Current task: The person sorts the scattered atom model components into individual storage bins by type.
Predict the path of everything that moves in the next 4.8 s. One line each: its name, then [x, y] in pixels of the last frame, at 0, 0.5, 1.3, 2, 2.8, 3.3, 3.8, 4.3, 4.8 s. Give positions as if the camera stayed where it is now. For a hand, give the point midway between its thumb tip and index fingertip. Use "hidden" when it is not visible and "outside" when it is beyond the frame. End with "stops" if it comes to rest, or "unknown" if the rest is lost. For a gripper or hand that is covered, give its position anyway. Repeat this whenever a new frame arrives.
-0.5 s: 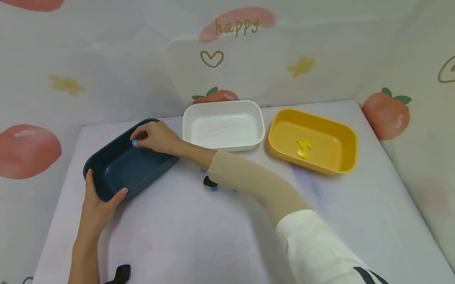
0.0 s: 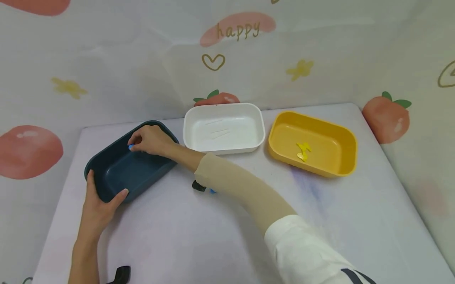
blue atom ball: [131, 147] [132, 153] [136, 161] stops
right hand: [125, 149] [127, 154] [130, 161] [132, 160] [129, 148] [136, 149] [157, 154] [179, 161] [195, 169]

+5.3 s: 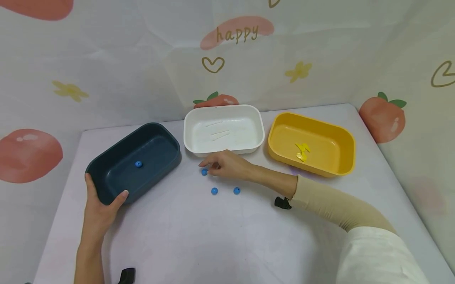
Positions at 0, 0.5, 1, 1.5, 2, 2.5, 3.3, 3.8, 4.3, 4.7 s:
blue atom ball: [204, 172] [204, 172] [204, 174] [203, 175] [195, 177] [188, 171] [167, 158] [155, 151] [148, 147] [145, 145]
right hand: [201, 171] [200, 173] [199, 178] [198, 179] [191, 181] [182, 176] [160, 161] [148, 154] [141, 149] [137, 147]

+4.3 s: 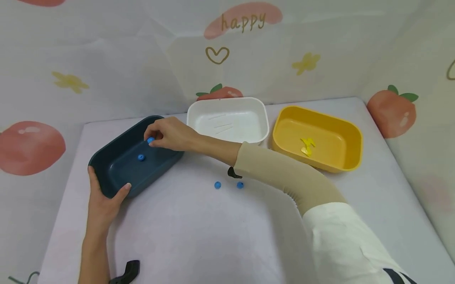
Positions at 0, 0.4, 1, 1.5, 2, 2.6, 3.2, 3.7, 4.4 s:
right hand: [143, 143] [140, 140] [137, 143] [137, 144] [139, 145] [142, 147] [139, 144] [134, 134] [138, 133]

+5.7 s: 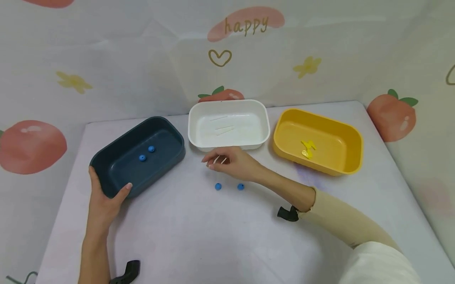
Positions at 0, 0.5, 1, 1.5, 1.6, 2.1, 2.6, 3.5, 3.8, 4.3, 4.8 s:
blue atom ball: [241, 186] [241, 186] [241, 186] [241, 186] [241, 187] [241, 186] [236, 178] [214, 165] [205, 160] [189, 148] [165, 146]
right hand: [203, 165] [225, 174] [235, 181] [237, 188] [237, 189] [237, 188] [232, 181] [209, 168] [200, 163] [183, 151] [159, 149]

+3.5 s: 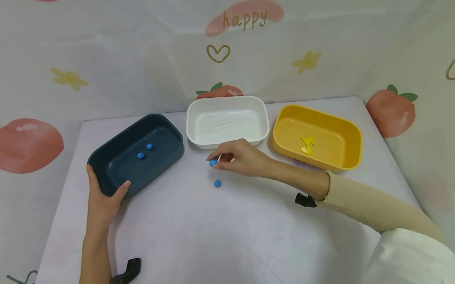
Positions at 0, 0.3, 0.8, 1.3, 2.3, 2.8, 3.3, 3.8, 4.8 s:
blue atom ball: [213, 163] [203, 158] [188, 146] [163, 144] [138, 150] [138, 155] [137, 158] [139, 156] [139, 160]
right hand: [208, 165] [199, 161] [182, 148] [158, 147] [132, 153] [132, 157] [132, 160] stops

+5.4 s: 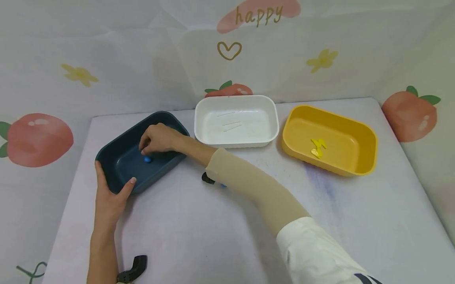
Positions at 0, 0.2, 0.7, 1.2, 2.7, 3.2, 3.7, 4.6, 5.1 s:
right hand: [137, 153] [137, 148] [146, 143] [167, 144] [216, 175] [222, 184] [219, 188] [219, 185] [217, 180]

